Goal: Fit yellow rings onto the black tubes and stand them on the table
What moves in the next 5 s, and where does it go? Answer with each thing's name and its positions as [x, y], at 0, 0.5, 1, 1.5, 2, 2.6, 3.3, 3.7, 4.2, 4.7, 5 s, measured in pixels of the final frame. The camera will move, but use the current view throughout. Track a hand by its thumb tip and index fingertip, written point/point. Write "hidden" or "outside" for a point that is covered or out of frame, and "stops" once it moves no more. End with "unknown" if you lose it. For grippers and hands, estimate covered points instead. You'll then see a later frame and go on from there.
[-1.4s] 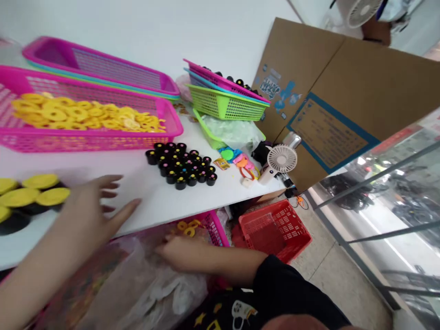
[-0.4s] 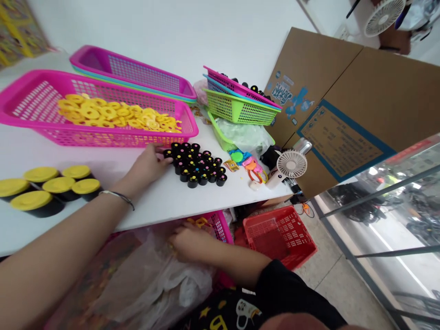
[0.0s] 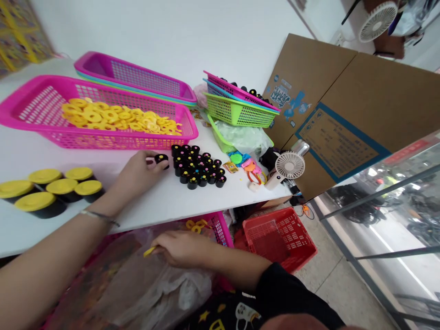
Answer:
black tube with yellow tip: [161, 160] [157, 198] [151, 261] [147, 262] [139, 274] [150, 276] [140, 256] [74, 210] stops
yellow ring with flip cap: [149, 250] [173, 241] [159, 256] [153, 256] [140, 264] [148, 269] [141, 250] [65, 203] stops
black tube with yellow tip: hidden hidden hidden [188, 185] [188, 185] [188, 185] [188, 185] [188, 185] [190, 184] [179, 196] [156, 211]
right hand: [154, 253]/[147, 250] [168, 233]/[158, 239] [162, 249]/[155, 248] [164, 247]/[155, 249] [140, 300]/[132, 259] [160, 284]/[150, 271] [145, 268]/[141, 241] [154, 281]/[148, 276] [178, 257]/[174, 258] [174, 257]/[169, 258] [186, 238]/[177, 241]

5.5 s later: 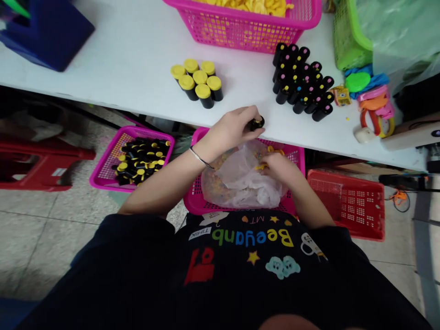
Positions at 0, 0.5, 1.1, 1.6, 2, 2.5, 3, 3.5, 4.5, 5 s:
black tube with yellow tip: [256, 123] [246, 135] [238, 166] [247, 172] [253, 175] [244, 170] [196, 117] [193, 101] stops
yellow ring with flip cap: [261, 167] [261, 169] [243, 164] [251, 163] [255, 166] [254, 170] [199, 112] [189, 91] stops
black tube with yellow tip: [283, 95] [283, 95] [283, 95] [283, 95] [283, 95] [283, 95] [283, 95] [283, 95] [247, 124] [251, 158]
left hand: [259, 131]/[259, 121] [259, 144]/[250, 130] [257, 191]/[251, 155] unknown
right hand: [262, 171]/[258, 166] [263, 170]/[260, 170] [266, 179]/[254, 172] [250, 179]/[249, 162] [253, 175]/[247, 160] [254, 173]/[243, 159] [252, 153]/[247, 144] [261, 169]/[255, 163] [269, 153]/[262, 148] [271, 155]/[259, 151]

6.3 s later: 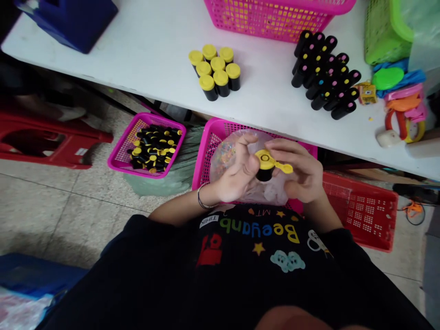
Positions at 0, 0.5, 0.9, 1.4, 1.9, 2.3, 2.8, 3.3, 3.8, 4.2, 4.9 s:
black tube with yellow tip: [264, 171] [262, 173] [242, 140] [218, 92] stops
yellow ring with flip cap: [265, 159] [269, 174] [246, 134] [215, 83] stops
black tube with pink tip: [299, 78] [299, 78] [299, 78] [299, 78] [299, 78] [298, 75] [281, 105] [251, 163] [254, 170] [259, 181] [260, 170]
yellow ring with flip cap: hidden hidden hidden hidden hidden [279, 152] [266, 157] [265, 165] [257, 165] [262, 172] [268, 169]
left hand: [260, 160]/[261, 147] [270, 189]/[271, 162] [253, 145]/[248, 127] [230, 98]/[208, 66] [297, 92]/[298, 64] [302, 83]/[299, 69] [287, 115]/[280, 97] [256, 182]/[254, 155] [252, 167]/[256, 149] [256, 157]/[266, 164] [270, 185]/[275, 165]
right hand: [274, 180]/[261, 161] [269, 181]/[251, 164] [257, 161]/[254, 139] [268, 162]/[264, 152] [289, 155]/[282, 151] [282, 158]/[277, 151] [267, 158]/[263, 159] [266, 164]/[255, 150] [254, 178]/[253, 162] [262, 178]/[255, 163] [262, 171]/[254, 162]

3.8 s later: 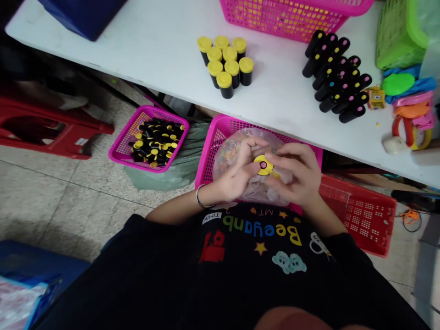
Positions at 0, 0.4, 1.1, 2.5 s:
black tube with pink tip: [262, 170] [267, 181] [267, 170] [246, 93]
yellow ring with flip cap: [263, 165] [267, 172] [273, 170] [245, 84]
left hand: [260, 167]/[264, 149] [264, 156]/[272, 165] [276, 185]/[281, 166] [308, 80]/[315, 40]
right hand: [260, 178]/[260, 161] [269, 178]/[265, 162] [269, 171]/[260, 162] [266, 157]/[262, 159]

